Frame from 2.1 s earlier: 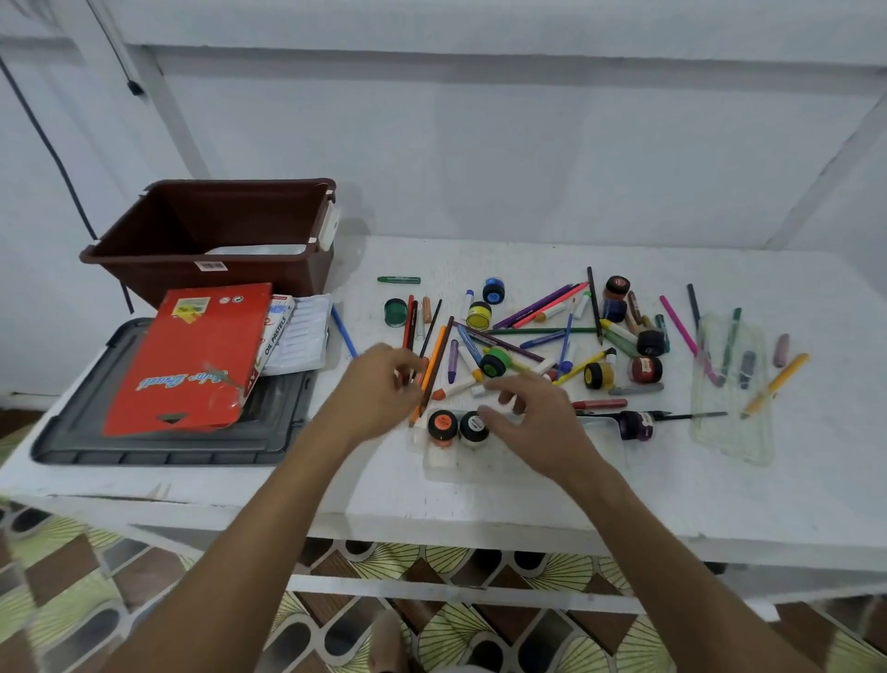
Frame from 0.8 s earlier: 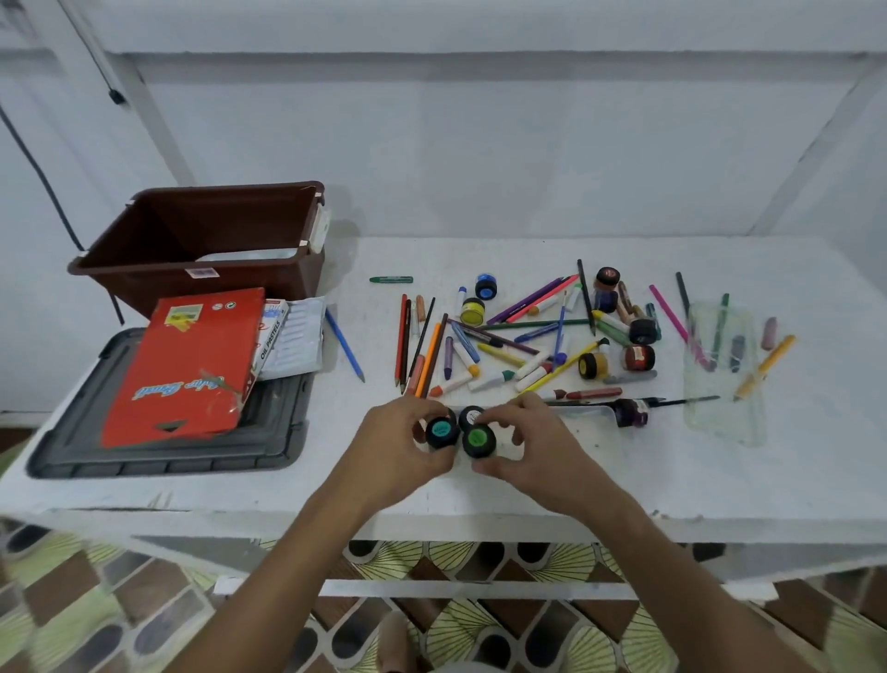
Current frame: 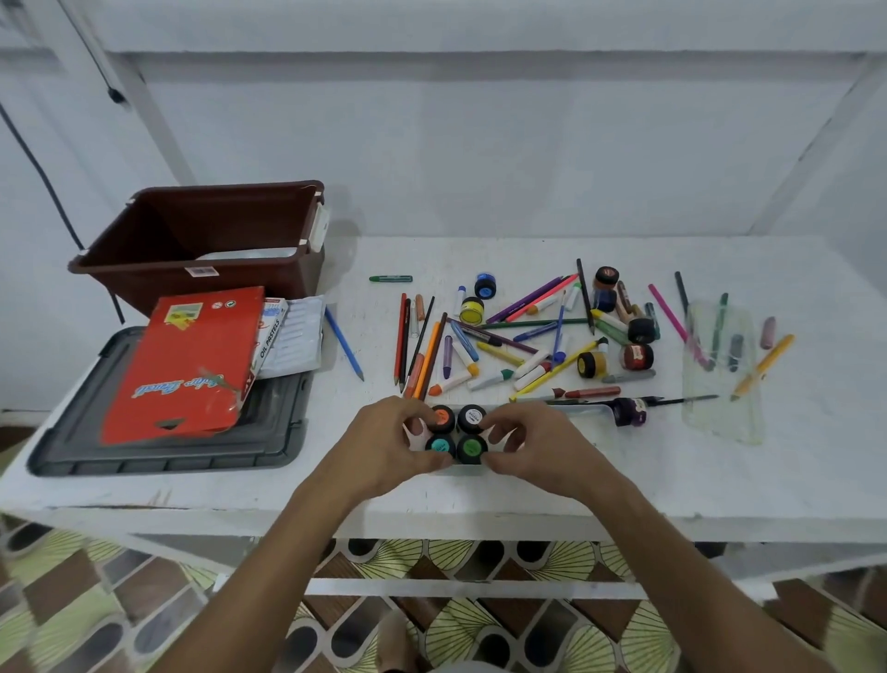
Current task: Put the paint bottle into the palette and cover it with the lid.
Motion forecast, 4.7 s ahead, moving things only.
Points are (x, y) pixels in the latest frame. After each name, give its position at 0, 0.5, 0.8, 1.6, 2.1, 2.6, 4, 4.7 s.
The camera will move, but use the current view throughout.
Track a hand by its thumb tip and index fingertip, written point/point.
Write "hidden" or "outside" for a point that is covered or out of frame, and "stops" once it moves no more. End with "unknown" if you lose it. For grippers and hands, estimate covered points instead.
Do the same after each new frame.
lemon yellow paint bottle: (471, 309) (471, 309) (473, 300) (484, 343) (509, 413) (503, 419) stops
light blue paint bottle: (484, 284) (484, 284) (485, 284) (526, 347) (535, 417) stops
left hand: (454, 456)/(443, 419) (475, 293)/(456, 279) (488, 304)/(468, 305) (490, 362)/(490, 330) (520, 430)/(510, 402) (517, 429)/(502, 391) (516, 426)/(522, 400) (514, 425)/(517, 402)
right hand: (481, 454)/(476, 423) (496, 286)/(502, 280) (475, 282)/(499, 276) (523, 360)/(519, 326) (532, 436)/(529, 390) (536, 437)/(534, 402) (531, 433)/(532, 401) (529, 433)/(534, 403)

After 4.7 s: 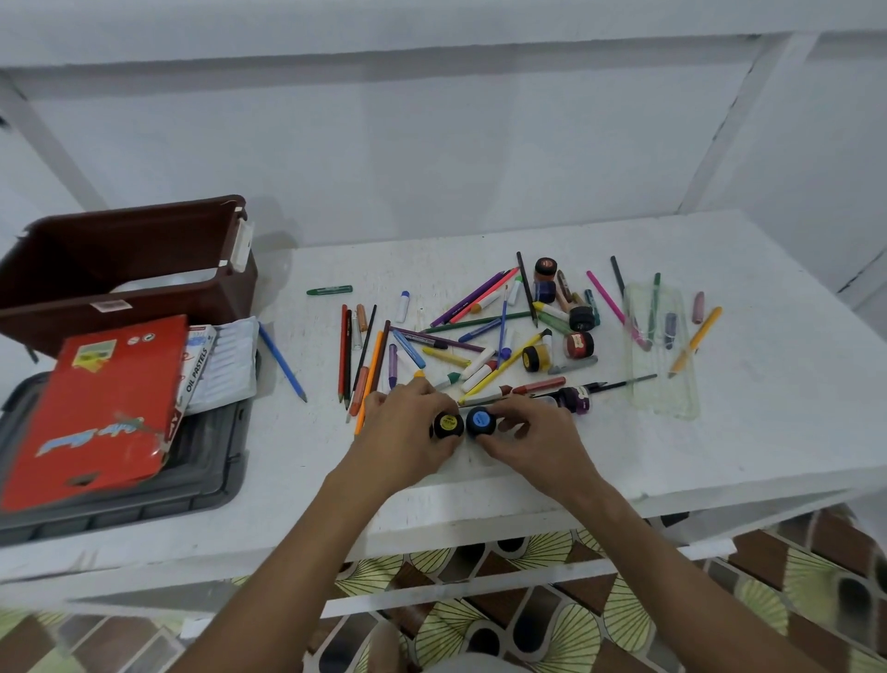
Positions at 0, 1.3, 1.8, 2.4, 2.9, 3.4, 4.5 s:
golden yellow paint bottle: (536, 357) (524, 341) (445, 433) (452, 450) stops
purple paint bottle: (574, 400) (584, 388) (486, 438) (485, 449) stops
black paint bottle: (582, 318) (582, 318) (582, 318) (582, 318) (582, 318) (580, 315) (507, 398)
red paint bottle: (579, 344) (579, 344) (579, 344) (579, 344) (579, 344) (581, 344) (545, 401)
left hand: (461, 430)/(463, 406) (539, 354)/(532, 337) (464, 449)/(460, 433) (475, 466)/(466, 427) (504, 370)/(493, 354) (562, 314)/(597, 288) (518, 413)/(513, 384)
right hand: (477, 436)/(479, 405) (581, 405)/(573, 369) (483, 460)/(476, 421) (479, 475)/(472, 433) (556, 375)/(566, 360) (581, 356)/(586, 320) (541, 415)/(539, 385)

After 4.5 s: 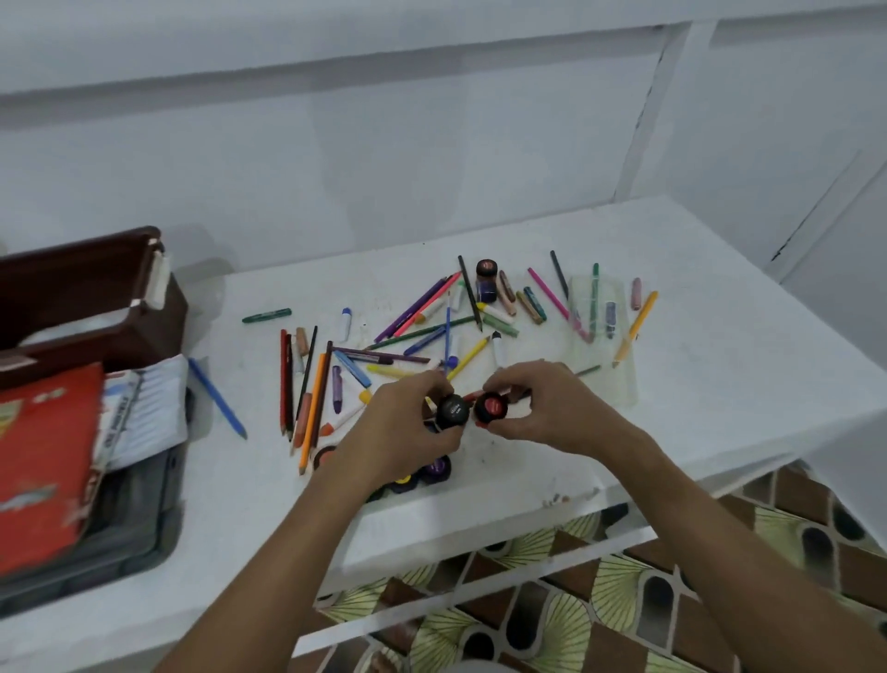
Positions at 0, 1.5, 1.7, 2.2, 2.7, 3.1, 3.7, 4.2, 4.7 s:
brown paint bottle: (486, 271) (486, 271) (486, 269) (468, 265) (453, 326) (466, 437) (467, 450) (468, 457) (468, 457)
dark blue paint bottle: (486, 291) (486, 291) (489, 290) (490, 294) (497, 344) (506, 443) (500, 448) stops
left hand: (461, 425)/(454, 396) (469, 274)/(477, 251) (479, 279)/(492, 257) (469, 275)/(471, 258) (461, 342)/(454, 318) (477, 456)/(464, 419) (486, 468)/(460, 428) (444, 464)/(423, 430) (440, 491)/(413, 406)
right hand: (485, 424)/(481, 393) (488, 295)/(487, 266) (485, 301)/(482, 279) (491, 303)/(480, 280) (498, 365)/(491, 329) (503, 477)/(504, 430) (496, 483)/(495, 431) (466, 464)/(465, 417) (599, 369)/(644, 356)

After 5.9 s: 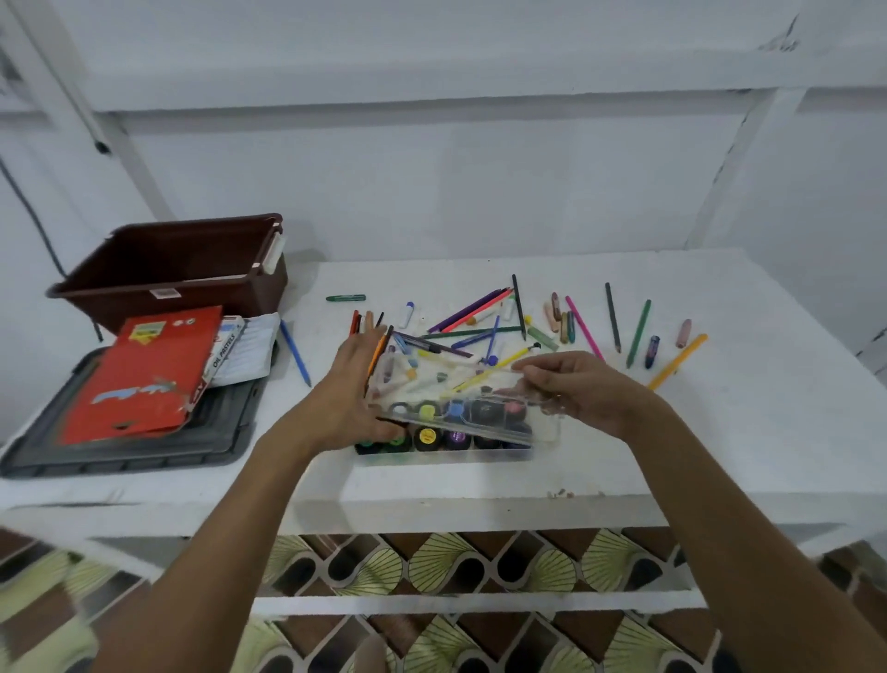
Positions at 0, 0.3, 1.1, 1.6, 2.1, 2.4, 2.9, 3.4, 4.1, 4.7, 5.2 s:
teal paint bottle: (367, 443) (367, 443) (367, 443) (367, 443) (367, 443) (367, 443) (350, 429) (130, 222) hidden hidden hidden
green paint bottle: (396, 440) (396, 440) (396, 440) (396, 440) (396, 440) (396, 440) (379, 426) (164, 222) (162, 264) (177, 281) (173, 282)
lemon yellow paint bottle: (427, 411) (427, 411) (427, 411) (427, 411) (427, 411) (427, 411) (412, 397) (204, 203) (192, 250) (205, 269) (201, 268)
light blue paint bottle: (456, 411) (456, 411) (456, 411) (456, 411) (456, 411) (456, 411) (441, 396) (234, 204) (212, 249) (225, 268) (220, 267)
golden yellow paint bottle: (427, 437) (427, 437) (427, 437) (427, 437) (427, 437) (427, 437) (413, 423) (193, 220) (180, 258) (190, 275) (183, 275)
purple paint bottle: (456, 438) (456, 438) (456, 438) (456, 438) (456, 438) (456, 438) (444, 421) (230, 224) (209, 261) (221, 279) (217, 280)
black paint bottle: (485, 411) (485, 411) (485, 411) (485, 411) (485, 411) (485, 411) (470, 394) (258, 205) (228, 245) (239, 263) (233, 261)
red paint bottle: (514, 409) (514, 409) (514, 409) (514, 409) (514, 409) (514, 409) (500, 391) (286, 205) (247, 243) (256, 262) (251, 260)
brown paint bottle: (486, 440) (486, 440) (486, 440) (486, 440) (486, 440) (486, 440) (474, 419) (255, 221) (225, 257) (235, 274) (230, 274)
dark blue paint bottle: (517, 436) (517, 436) (517, 436) (517, 436) (517, 436) (517, 436) (503, 418) (285, 223) (248, 257) hidden hidden
clear plastic paint tray: (443, 438) (443, 438) (444, 434) (441, 434) (441, 434) (442, 433) (428, 417) (205, 214) (188, 254) (201, 270) (196, 271)
clear plastic lid: (464, 395) (445, 402) (447, 422) (441, 422) (442, 422) (442, 422) (428, 409) (215, 213) (197, 253) (207, 270) (202, 270)
left hand: (407, 432)/(387, 325) (391, 446)/(374, 368) (394, 466)/(383, 390) (385, 440)/(347, 400) (367, 430)/(355, 415) (372, 434)/(364, 412) (383, 454)/(370, 404) (151, 241)/(142, 211) (152, 277)/(146, 247) (161, 287)/(160, 271) (146, 275)/(151, 270)
right hand: (527, 374)/(511, 376) (491, 396)/(489, 368) (505, 456)/(504, 390) (517, 420)/(527, 424) (524, 424)/(528, 420) (521, 426)/(524, 415) (487, 444)/(488, 395) (268, 246)/(304, 193) (229, 267)/(258, 244) (236, 280)/(260, 254) (239, 273)/(257, 254)

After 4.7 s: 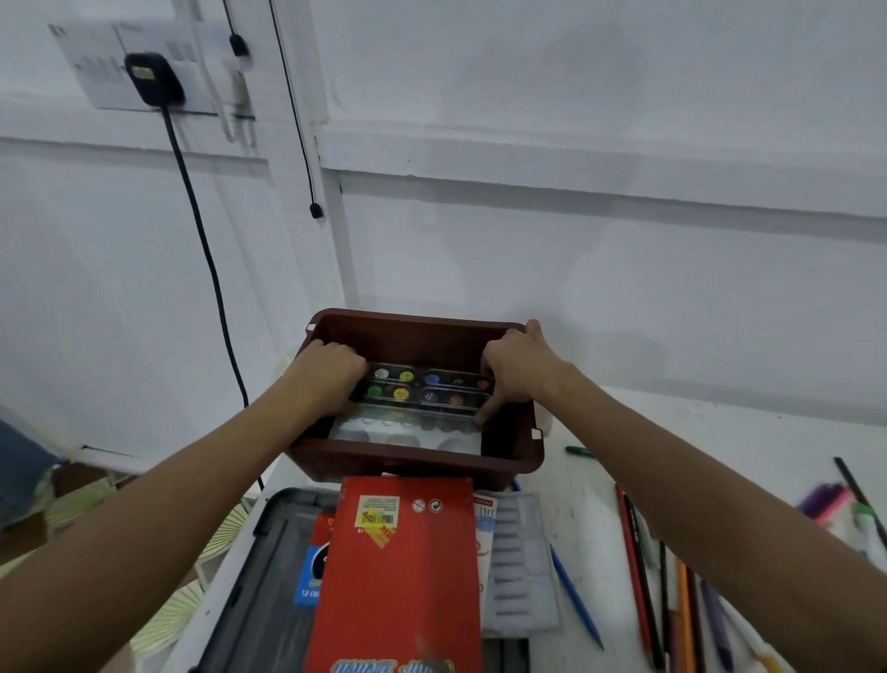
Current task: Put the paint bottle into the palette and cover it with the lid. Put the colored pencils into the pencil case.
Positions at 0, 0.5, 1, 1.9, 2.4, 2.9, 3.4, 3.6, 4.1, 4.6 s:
green paint bottle: (374, 391) (369, 393) (396, 397) (378, 403) (378, 403) (378, 403) hidden hidden hidden hidden
black paint bottle: (457, 382) (451, 379) (454, 383) (488, 414) (488, 414) hidden hidden hidden hidden hidden
red paint bottle: (482, 384) (477, 381) (480, 386) (517, 418) (517, 418) hidden hidden hidden hidden hidden
brown paint bottle: (456, 400) (450, 400) (453, 403) (488, 436) (488, 436) hidden hidden hidden hidden hidden
clear plastic paint tray: (417, 391) (412, 392) (420, 396) (431, 412) (431, 412) (431, 412) hidden hidden hidden hidden
clear plastic lid: (417, 384) (412, 386) (420, 389) (429, 403) (429, 403) (429, 403) hidden hidden hidden hidden
red colored pencil box: (399, 583) (399, 583) (399, 583) (406, 630) (739, 562) outside outside outside outside outside
left hand: (359, 403)/(357, 376) (346, 387)/(350, 376) (401, 384)/(391, 364) (377, 668)/(340, 660) outside/(735, 643) (883, 633)/(790, 565) outside outside outside outside
right hand: (470, 421)/(495, 380) (470, 406)/(491, 378) (480, 395)/(483, 374) outside/(488, 622) (884, 518)/(794, 540) outside outside outside outside outside

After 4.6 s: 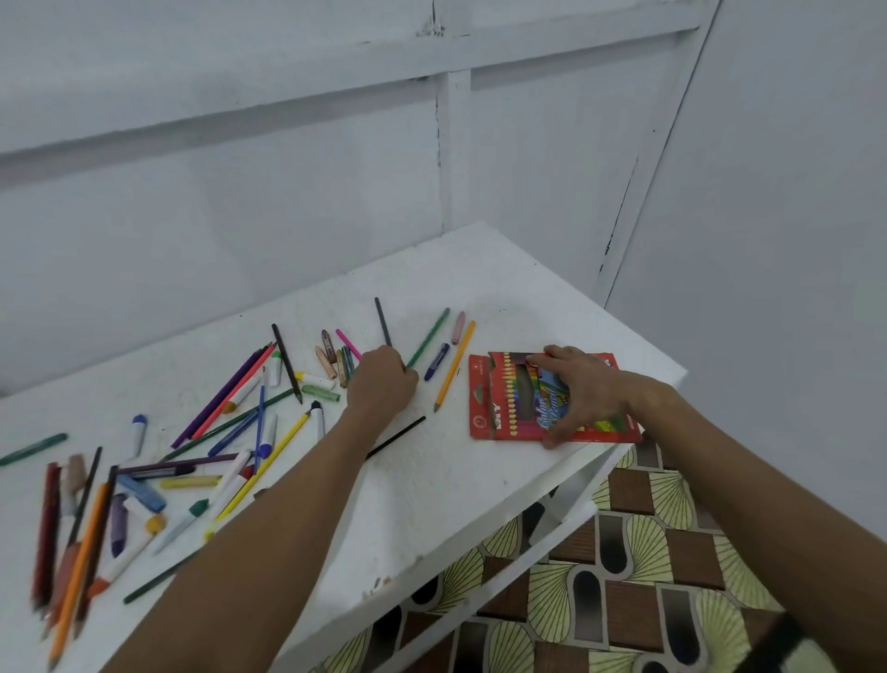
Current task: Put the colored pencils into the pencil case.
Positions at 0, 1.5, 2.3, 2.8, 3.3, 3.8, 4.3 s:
red colored pencil box: (552, 397) (521, 424) (517, 416) (516, 408) (514, 411) stops
green colored pencil: (428, 339) (450, 415) (471, 407) (449, 395) hidden hidden hidden
yellow-orange colored pencil: (455, 365) (470, 414) (467, 404) (448, 391) hidden hidden hidden
left hand: (405, 369)/(398, 382) (408, 421)/(409, 418) (450, 407)/(448, 399) (453, 391)/(447, 386) (452, 387)/(442, 389) (449, 386)/(438, 396) (382, 363)/(375, 374)
right hand: (540, 442)/(527, 356) (523, 476)/(487, 384) (501, 407)/(491, 373) (505, 406)/(496, 368) (523, 374)/(530, 347) stops

